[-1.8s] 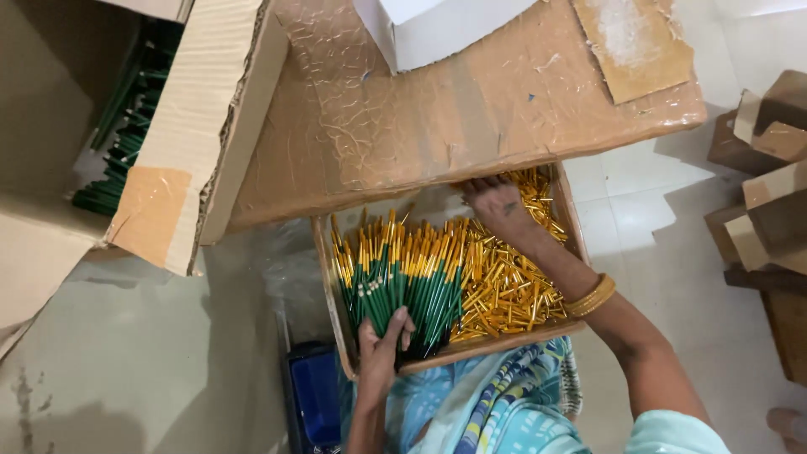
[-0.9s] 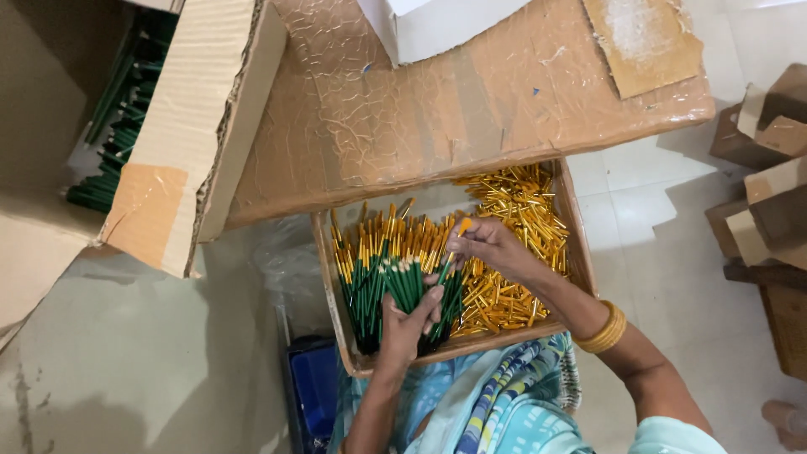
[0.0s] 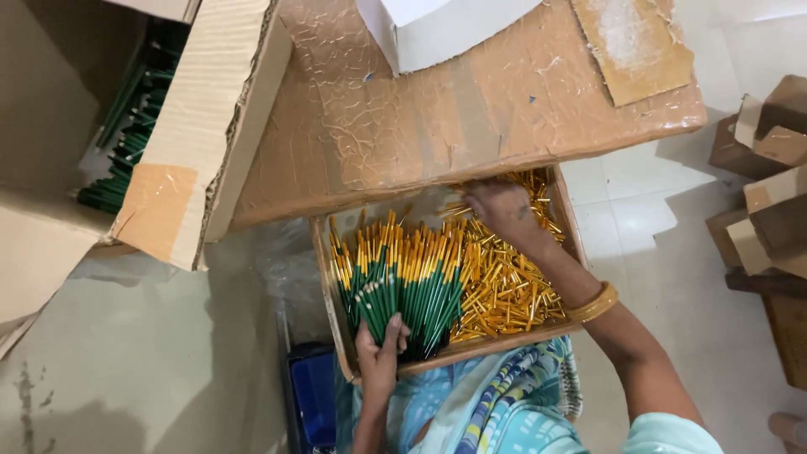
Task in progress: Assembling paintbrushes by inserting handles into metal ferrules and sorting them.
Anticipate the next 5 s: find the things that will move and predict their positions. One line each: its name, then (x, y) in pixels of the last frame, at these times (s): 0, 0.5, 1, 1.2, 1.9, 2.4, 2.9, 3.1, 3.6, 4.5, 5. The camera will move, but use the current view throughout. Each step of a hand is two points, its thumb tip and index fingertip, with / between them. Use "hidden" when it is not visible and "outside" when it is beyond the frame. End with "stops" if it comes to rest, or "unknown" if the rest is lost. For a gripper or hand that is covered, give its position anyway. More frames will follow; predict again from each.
small bunch of green brush handles: (380, 311) (410, 292) (402, 316) (385, 314) (412, 287) (415, 286) (389, 308) (373, 310) (395, 288) (377, 312) (403, 285)
gold ferrule with bristles: hidden hidden hidden hidden (484, 201) (472, 237) hidden hidden hidden hidden hidden
left hand: (395, 318)/(396, 315) (433, 299)/(440, 288) (403, 321)/(403, 307) (400, 320)/(403, 307) (438, 293)/(440, 276) (441, 291)/(444, 280) (396, 303)/(400, 292) (390, 314)/(393, 302) (417, 294)/(424, 281) (391, 320)/(394, 308) (425, 290)/(432, 276)
right hand: (468, 201)/(468, 195) (469, 238)/(465, 241) (466, 226)/(459, 221) (456, 205)/(457, 207) (476, 205)/(476, 194) (472, 234)/(471, 237) (453, 211)/(459, 205) (456, 199)/(456, 196) (453, 234)/(450, 240) (476, 208)/(455, 202) (461, 226)/(457, 230)

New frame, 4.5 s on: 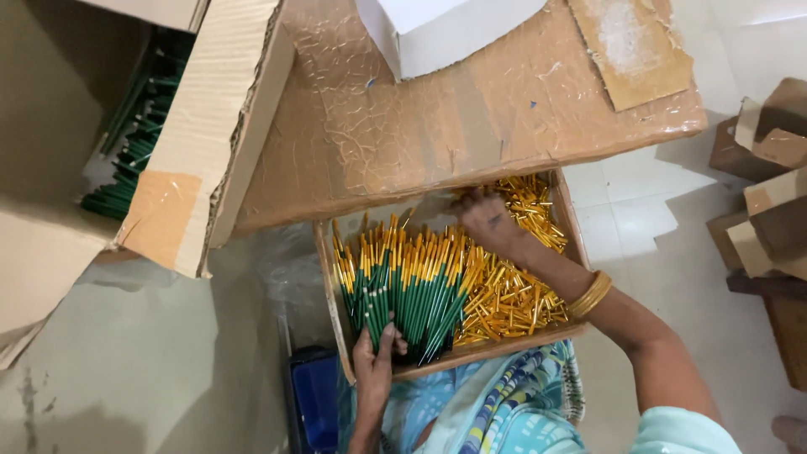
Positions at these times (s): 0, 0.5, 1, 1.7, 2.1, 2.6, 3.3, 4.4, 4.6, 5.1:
small bunch of green brush handles: (376, 319) (402, 292) (423, 310) (375, 308) (400, 296) (384, 313) (389, 288) (373, 316) (382, 302) (411, 294)
gold ferrule with bristles: hidden hidden hidden (455, 207) (458, 245) hidden hidden hidden hidden hidden
gold ferrule with bristles: hidden hidden hidden hidden hidden hidden hidden hidden (461, 200) (458, 248)
left hand: (390, 327)/(393, 315) (424, 297)/(431, 283) (431, 306)/(429, 283) (396, 311)/(396, 290) (425, 304)/(428, 288) (389, 316)/(393, 303) (415, 295)/(422, 277) (390, 321)/(391, 307) (397, 312)/(402, 293) (429, 302)/(439, 293)
right hand: (475, 214)/(454, 208) (460, 233)/(456, 236) (455, 247)/(454, 253) (453, 211)/(452, 210) (456, 243)/(453, 247) (453, 216)/(457, 215) (469, 214)/(469, 213) (474, 210)/(461, 196) (458, 205)/(460, 199) (454, 253)/(451, 257)

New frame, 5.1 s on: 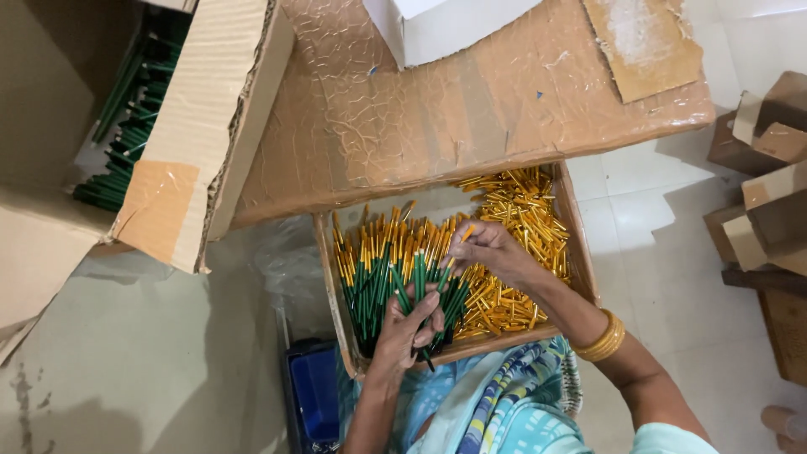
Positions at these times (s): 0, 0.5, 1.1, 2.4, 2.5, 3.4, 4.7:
small bunch of green brush handles: (414, 288) (377, 314) (397, 285) (399, 292) (404, 291) (379, 305) (380, 306)
left hand: (432, 296)/(442, 287) (387, 304)/(394, 294) (414, 297)/(422, 281) (417, 304)/(424, 286) (423, 303)/(434, 286) (386, 320)/(391, 305) (392, 314)/(398, 301)
right hand: (457, 247)/(455, 251) (478, 192)/(467, 171) (457, 220)/(451, 222) (451, 227)/(447, 231) (459, 235)/(453, 238) (461, 196)/(459, 193) (487, 197)/(481, 199)

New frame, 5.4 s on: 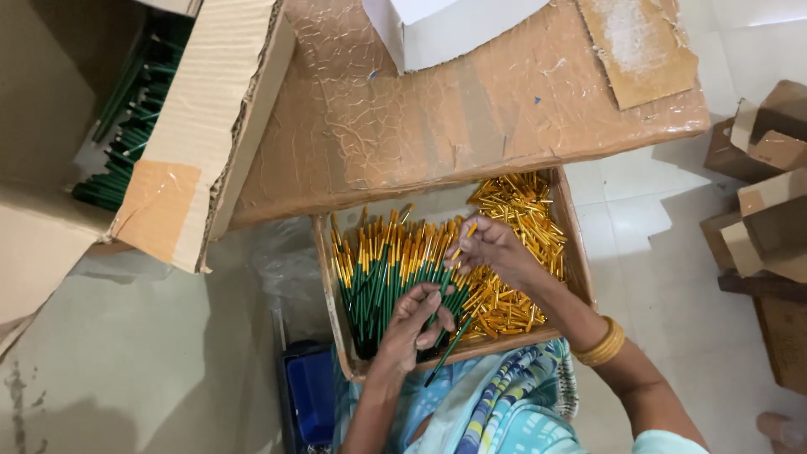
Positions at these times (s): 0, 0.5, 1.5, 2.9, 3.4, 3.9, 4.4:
large bunch of green brush handles: hidden hidden hidden (228, 76) (201, 66) (198, 36) (203, 5)
large open cardboard box: hidden hidden (66, 92) (221, 113) (193, 111) (83, 91) (59, 88)
left hand: (436, 295)/(449, 292) (442, 296)/(442, 297) (163, 210)/(145, 196) (305, 227)/(305, 228) (290, 231)/(290, 223) (203, 210)/(203, 209) (179, 202)/(171, 200)
right hand: (465, 239)/(461, 241) (454, 254)/(457, 256) (457, 276)/(457, 281) (263, 83)/(239, 43) (231, 76)/(192, 28) (154, 87)/(184, 70) (119, 45)/(130, 18)

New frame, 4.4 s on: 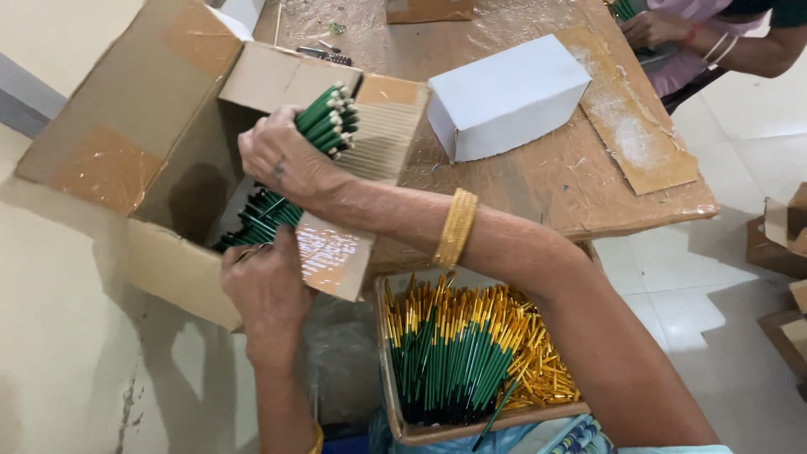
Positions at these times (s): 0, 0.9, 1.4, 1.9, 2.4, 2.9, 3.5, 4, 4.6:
large bunch of green brush handles: (319, 125) (554, 179) (493, 263) (505, 360) (502, 365) (497, 376) (488, 373) (500, 369) (499, 369)
large open cardboard box: (233, 177) (245, 171) (270, 194) stops
left hand: (294, 250)/(291, 248) (315, 224)/(295, 217) (436, 296)/(430, 268) (538, 391)/(536, 365) (537, 384)/(526, 365) (505, 386)/(500, 375) (494, 365)/(486, 356) (507, 377)/(498, 360) (506, 378)/(500, 364)
right hand: (265, 151)/(276, 135) (527, 185)/(541, 165) (493, 234)/(496, 221) (503, 295)/(484, 292) (511, 324)/(484, 301) (507, 377)/(504, 369) (517, 396)/(503, 369) (508, 369)/(517, 373) (510, 366)/(506, 363)

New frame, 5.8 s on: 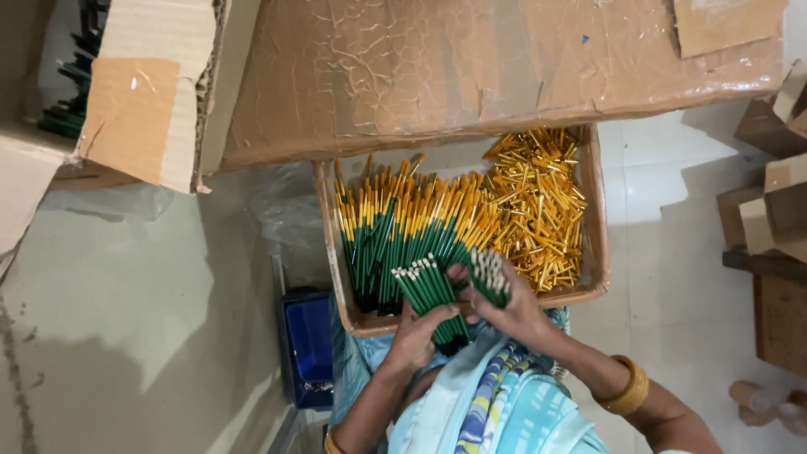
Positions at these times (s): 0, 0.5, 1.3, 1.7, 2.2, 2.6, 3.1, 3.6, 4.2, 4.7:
large bunch of green brush handles: (451, 296) (454, 305) (465, 305) (461, 309) (455, 308) (448, 331) (447, 283) (542, 78) (515, 90) (511, 97)
left hand: (455, 310)/(455, 278) (451, 316)/(454, 278) (464, 332)/(464, 309) (464, 320)/(463, 291) (458, 312)/(460, 290) (450, 315)/(464, 280) (432, 247)/(462, 246) (598, 152)/outside (584, 123)/outside (563, 138)/(551, 0)
right hand: (472, 296)/(470, 269) (479, 314)/(459, 304) (471, 307)/(468, 288) (465, 333)/(461, 301) (459, 329)/(462, 319) (463, 335)/(442, 319) (446, 304)/(444, 258) (496, 110)/(527, 35) (503, 109)/(495, 54) (484, 127)/(472, 69)

